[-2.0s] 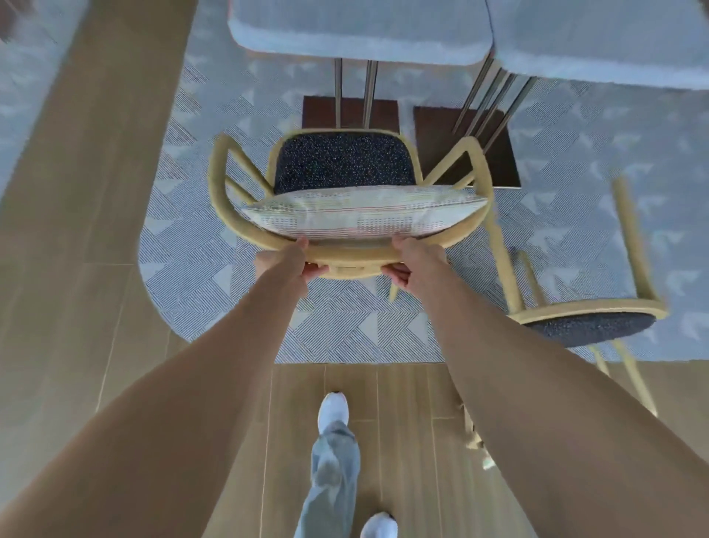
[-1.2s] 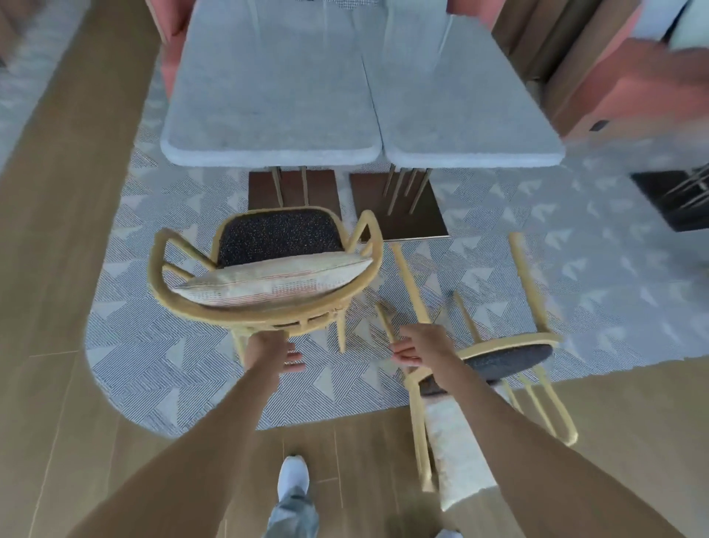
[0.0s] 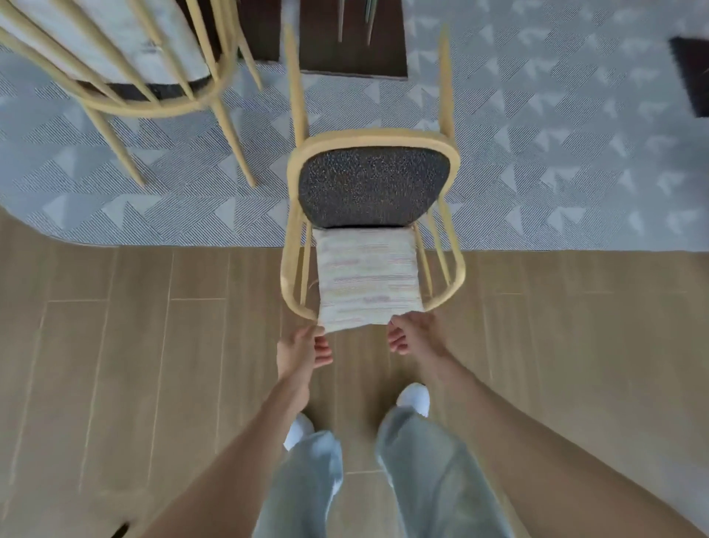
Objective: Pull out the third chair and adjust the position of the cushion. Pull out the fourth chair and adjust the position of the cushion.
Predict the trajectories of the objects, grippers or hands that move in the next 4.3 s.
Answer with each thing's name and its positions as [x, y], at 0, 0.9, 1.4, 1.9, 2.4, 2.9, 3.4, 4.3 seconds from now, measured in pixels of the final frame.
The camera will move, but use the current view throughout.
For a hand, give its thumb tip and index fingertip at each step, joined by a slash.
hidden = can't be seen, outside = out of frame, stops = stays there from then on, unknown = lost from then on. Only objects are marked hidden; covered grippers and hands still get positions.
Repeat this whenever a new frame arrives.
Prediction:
wooden armchair with dark seat and striped cushion: [371, 220] [364, 227] [366, 226] [382, 214] [415, 112] outside outside outside
left hand: [315, 333]/[323, 334] [350, 327]/[346, 324] [355, 320]/[346, 317] [364, 326]/[352, 331] [375, 215]/[363, 227] [378, 30]/[369, 52] outside/[373, 14] outside
right hand: [393, 322]/[391, 332] [385, 322]/[383, 318] [385, 321]/[385, 313] [410, 326]/[403, 325] [438, 217]/[440, 224] [444, 30]/[443, 53] outside/[449, 16] outside

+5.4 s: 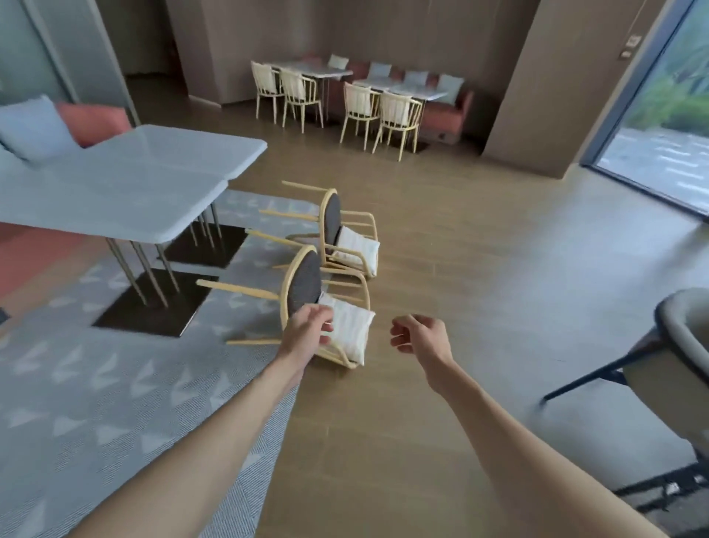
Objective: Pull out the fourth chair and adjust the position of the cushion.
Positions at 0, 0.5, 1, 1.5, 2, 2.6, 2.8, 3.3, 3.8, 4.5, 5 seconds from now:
wooden armchair with dark seat and striped cushion: [310, 302] [310, 302] [310, 302] [310, 302] [310, 302] [310, 302] [312, 315] [305, 317] [306, 299] [303, 263] [276, 262]
left hand: [330, 312]/[333, 316] [363, 213]/[366, 215] [331, 191]/[334, 193] [343, 244]/[344, 243] [361, 292]/[361, 290] [369, 341]/[369, 338] [367, 347]/[364, 347] [362, 349]/[360, 352] [367, 325]/[369, 326] [355, 258]/[358, 260] [315, 238]/[317, 244]
right hand: [399, 324]/[393, 330] [402, 221]/[399, 224] [359, 190]/[359, 192] [362, 230]/[364, 229] [371, 277]/[372, 276] [374, 329]/[370, 331] [371, 335]/[371, 331] [370, 335]/[369, 332] [375, 311]/[374, 311] [359, 242]/[360, 243] [322, 224]/[327, 226]

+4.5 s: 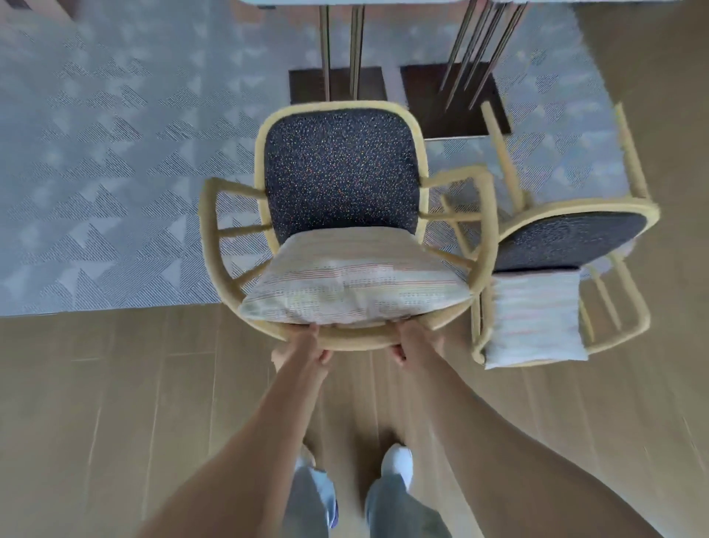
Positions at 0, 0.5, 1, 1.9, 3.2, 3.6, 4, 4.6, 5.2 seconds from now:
wooden armchair with dark seat and striped cushion: [348, 231] [342, 189] [343, 174] [318, 186] stops
wooden armchair with dark seat and striped cushion: [554, 268] [554, 268] [554, 268] [554, 268] [554, 268] [554, 268] [502, 253] [518, 255] [611, 252]
left hand: [321, 327]/[311, 336] [315, 221]/[309, 231] [314, 179]/[310, 200] [547, 334]/[559, 350] [635, 390]/[639, 391] [540, 394]/[533, 388] [505, 361]/[493, 362] [515, 364]/[507, 365] [628, 380]/[619, 384]
right hand: [398, 325]/[402, 329] [384, 221]/[390, 233] [384, 179]/[387, 197] outside [705, 398]/[705, 401] [579, 389]/[578, 389] [526, 364]/[534, 370] [538, 362]/[536, 362] [662, 371]/[673, 378]

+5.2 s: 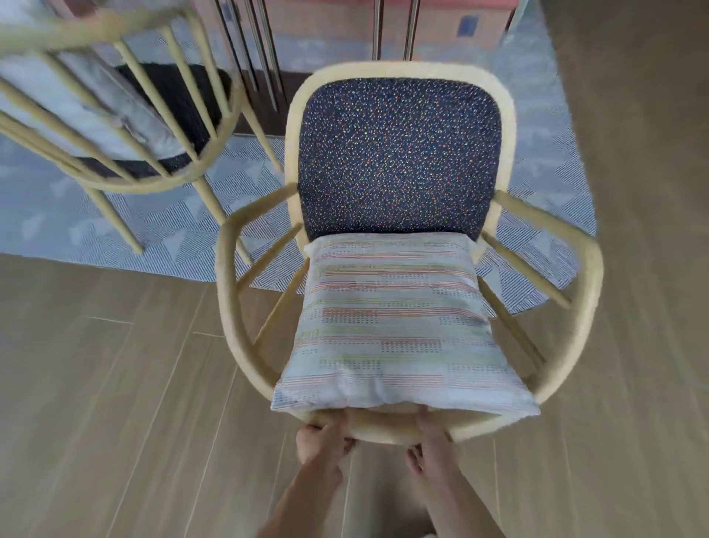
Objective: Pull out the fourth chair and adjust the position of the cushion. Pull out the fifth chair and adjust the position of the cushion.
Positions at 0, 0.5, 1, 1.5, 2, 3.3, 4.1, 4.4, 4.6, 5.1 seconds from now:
wooden armchair with dark seat and striped cushion: [399, 238] [415, 146] [405, 31] outside outside [401, 39] [382, 70] [386, 74] [386, 72] [382, 87]
left hand: [353, 415]/[343, 420] [366, 281]/[339, 293] [375, 92]/[357, 119] [378, 42]/[359, 55] outside [336, 12]/[325, 49] [304, 29]/[290, 51] [306, 17]/[297, 39] [307, 20]/[302, 39] outside
right hand: [412, 415]/[416, 428] [436, 295]/[441, 307] [444, 107]/[448, 135] [447, 51]/[448, 86] outside [463, 36]/[473, 60] [429, 49]/[439, 78] [428, 42]/[436, 62] [432, 33]/[437, 62] outside

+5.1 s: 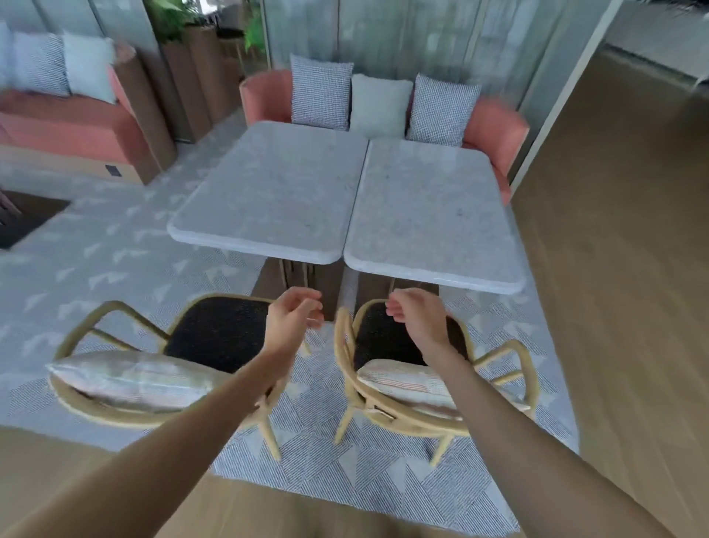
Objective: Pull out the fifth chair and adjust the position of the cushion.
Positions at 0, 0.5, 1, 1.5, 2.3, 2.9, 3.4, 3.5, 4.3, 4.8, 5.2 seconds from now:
wooden armchair with dark seat and striped cushion: [183, 361] [183, 361] [183, 361] [183, 361] [210, 369] [255, 346] [254, 348] [258, 345] [261, 338] stops
left hand: [311, 307]/[321, 301] [99, 296]/[107, 288] [22, 287]/[30, 280] [46, 334]/[58, 318] [72, 393]/[79, 387] [143, 354]/[144, 351] [139, 358]/[137, 354] [141, 356]/[139, 353] [100, 236]/[114, 232] outside outside
right hand: [393, 296]/[386, 304] [226, 249]/[215, 257] [142, 266]/[127, 268] [170, 366]/[185, 366] [183, 412]/[189, 416] [242, 375]/[247, 378] [237, 376]/[243, 379] [239, 375]/[244, 377] [199, 269]/[189, 279] outside outside

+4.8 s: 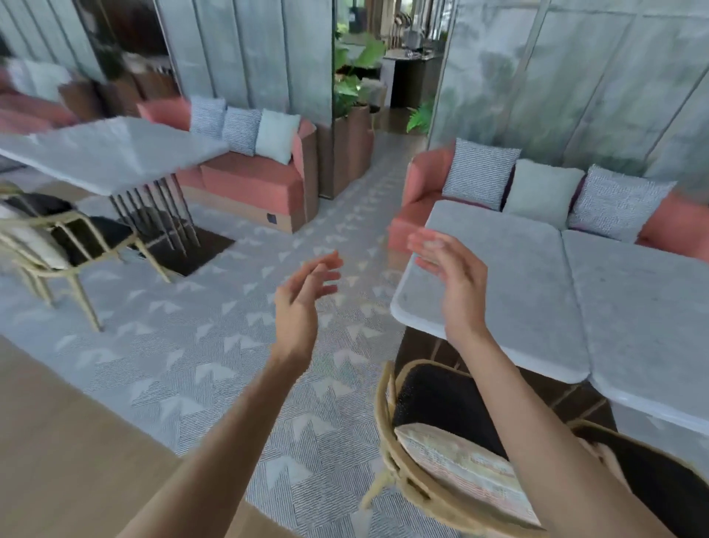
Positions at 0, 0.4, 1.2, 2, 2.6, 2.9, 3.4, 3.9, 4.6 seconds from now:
left hand: [323, 269]/[341, 259] [91, 219]/[116, 211] outside outside outside outside outside outside outside
right hand: [432, 244]/[416, 237] [187, 193]/[180, 188] outside outside outside outside outside outside/[8, 225] [10, 213]/[18, 220]

